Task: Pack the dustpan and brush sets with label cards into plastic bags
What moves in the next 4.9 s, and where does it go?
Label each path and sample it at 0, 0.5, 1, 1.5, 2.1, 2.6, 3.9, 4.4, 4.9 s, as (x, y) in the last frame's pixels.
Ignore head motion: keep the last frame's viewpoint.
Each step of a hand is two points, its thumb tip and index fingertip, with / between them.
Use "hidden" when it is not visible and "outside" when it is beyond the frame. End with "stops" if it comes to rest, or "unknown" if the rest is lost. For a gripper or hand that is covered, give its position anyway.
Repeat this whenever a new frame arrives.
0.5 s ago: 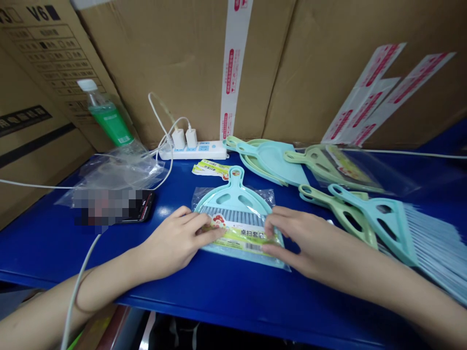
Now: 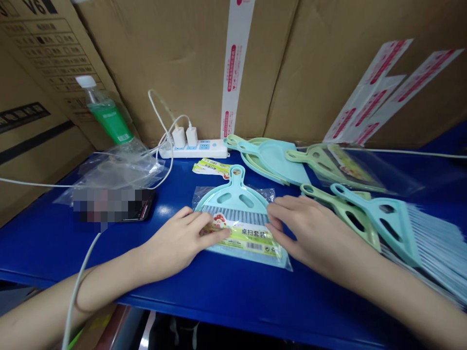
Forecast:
left hand: (199, 232)/(230, 231) (203, 230)/(227, 232) (190, 223)/(214, 228) (184, 217)/(192, 228) (192, 217)/(195, 221) (200, 226)/(198, 235) (198, 224)/(194, 232) (195, 218)/(191, 228) (200, 225)/(199, 226)
right hand: (268, 221)/(276, 236) (250, 243)/(244, 243) unknown

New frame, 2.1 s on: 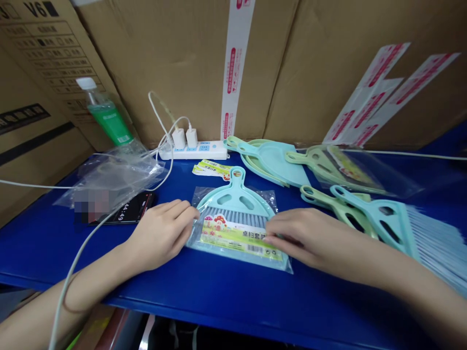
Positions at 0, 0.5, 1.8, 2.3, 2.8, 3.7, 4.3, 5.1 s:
left hand: (192, 219)/(195, 223) (200, 228)/(198, 237) (198, 226)/(194, 234) (195, 220)/(191, 230) (200, 227)/(199, 228) (204, 235)/(209, 229) (210, 245)/(228, 240) (206, 250)/(215, 242)
right hand: (260, 237)/(280, 252) (257, 233)/(262, 244) (272, 243)/(286, 259) (263, 232)/(286, 250) (263, 237)/(280, 254) (257, 230)/(283, 250) (255, 234)/(277, 244) (254, 236)/(272, 248)

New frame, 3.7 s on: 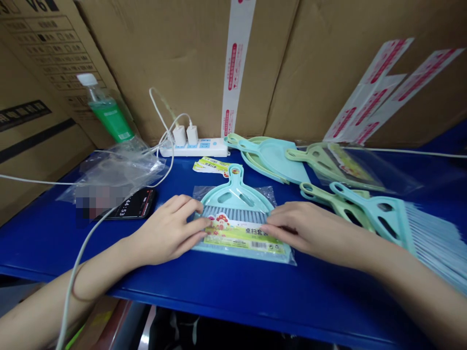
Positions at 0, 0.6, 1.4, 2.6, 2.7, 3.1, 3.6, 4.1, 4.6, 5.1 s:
left hand: (205, 229)/(209, 224) (210, 239)/(228, 235) (206, 244)/(215, 236) (209, 244)/(218, 240) (209, 245)/(224, 239) (210, 243)/(223, 238) (204, 243)/(228, 236) (203, 242)/(229, 236) (204, 242)/(227, 237) (201, 240)/(225, 238)
right hand: (256, 225)/(281, 244) (254, 229)/(276, 239) (253, 230)/(270, 242) (251, 240)/(243, 245) (251, 241)/(239, 244) (254, 240)/(237, 244) (255, 240)/(234, 242) (260, 239)/(241, 245) unknown

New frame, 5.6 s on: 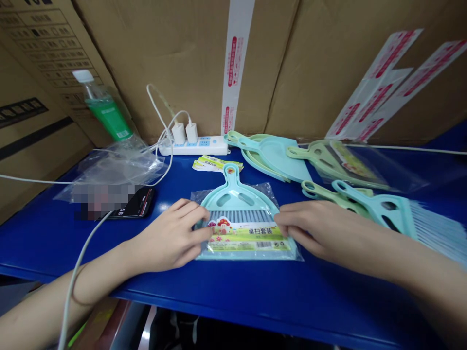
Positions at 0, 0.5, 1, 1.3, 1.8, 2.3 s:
bagged blue dustpan and brush set with label: (238, 217) (237, 215) (231, 204) (233, 200) (243, 204) (248, 208)
left hand: (200, 234)/(208, 237) (202, 221)/(196, 228) (209, 236)/(202, 239) (215, 246)/(214, 241) (197, 214)/(207, 207) (200, 211)/(202, 196)
right hand: (282, 223)/(288, 242) (280, 226)/(286, 233) (268, 192)/(270, 177) (255, 199)/(247, 195) (263, 195)/(252, 180) (264, 187)/(249, 175)

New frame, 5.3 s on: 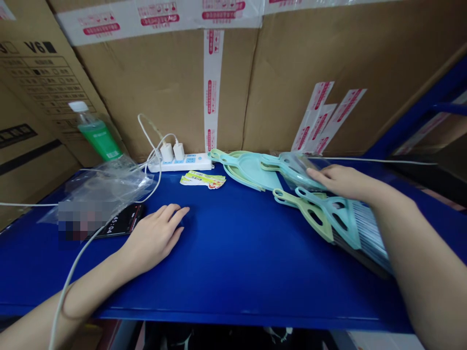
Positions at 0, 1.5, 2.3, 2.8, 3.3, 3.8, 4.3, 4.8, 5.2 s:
light blue dustpan: (258, 170) (255, 169) (240, 176) (219, 209) (220, 222) (226, 237) (229, 241) (232, 244) (237, 251)
light blue hand brush: (349, 220) (349, 220) (349, 220) (349, 220) (349, 220) (351, 230) (320, 221) (290, 214) (267, 223)
left hand: (180, 223)/(189, 210) (180, 224)/(189, 215) (182, 223)/(190, 214) (186, 225)/(196, 220) (184, 231)/(194, 235) (186, 239)/(198, 243) (190, 244)/(201, 244) (194, 247)/(205, 247) (201, 250)/(208, 251)

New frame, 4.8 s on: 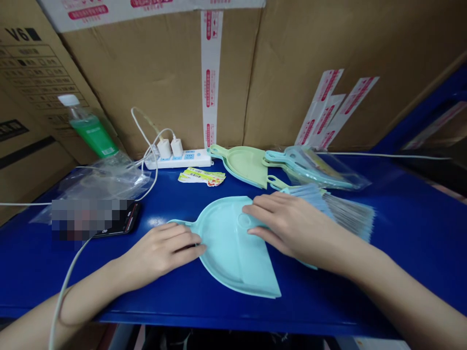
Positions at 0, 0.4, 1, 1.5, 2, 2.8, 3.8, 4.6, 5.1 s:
light blue dustpan: (232, 246) (238, 255) (237, 253) (234, 250) (233, 250) (232, 252) (232, 252) (233, 256) (233, 260)
light blue hand brush: (296, 214) (269, 225) (245, 248) (233, 247) (230, 246) (218, 248) (220, 242) (214, 246) (214, 249)
light green hand brush: (306, 193) (306, 193) (306, 193) (320, 215) (327, 227) (328, 225) (315, 216) stops
left hand: (191, 250)/(204, 249) (198, 254)/(206, 253) (184, 251)/(205, 245) (187, 256)/(195, 241) (192, 250)/(192, 242) (188, 248)/(188, 240) (191, 243)/(192, 234) (183, 224)/(192, 231) (189, 227)/(195, 234)
right hand: (248, 225)/(248, 220) (220, 247)/(221, 236) (250, 211)/(243, 203) (279, 208)/(279, 206) (296, 211)/(298, 215) (291, 205)/(272, 200) (228, 279)/(205, 237) (226, 282)/(202, 241) (223, 284)/(200, 239)

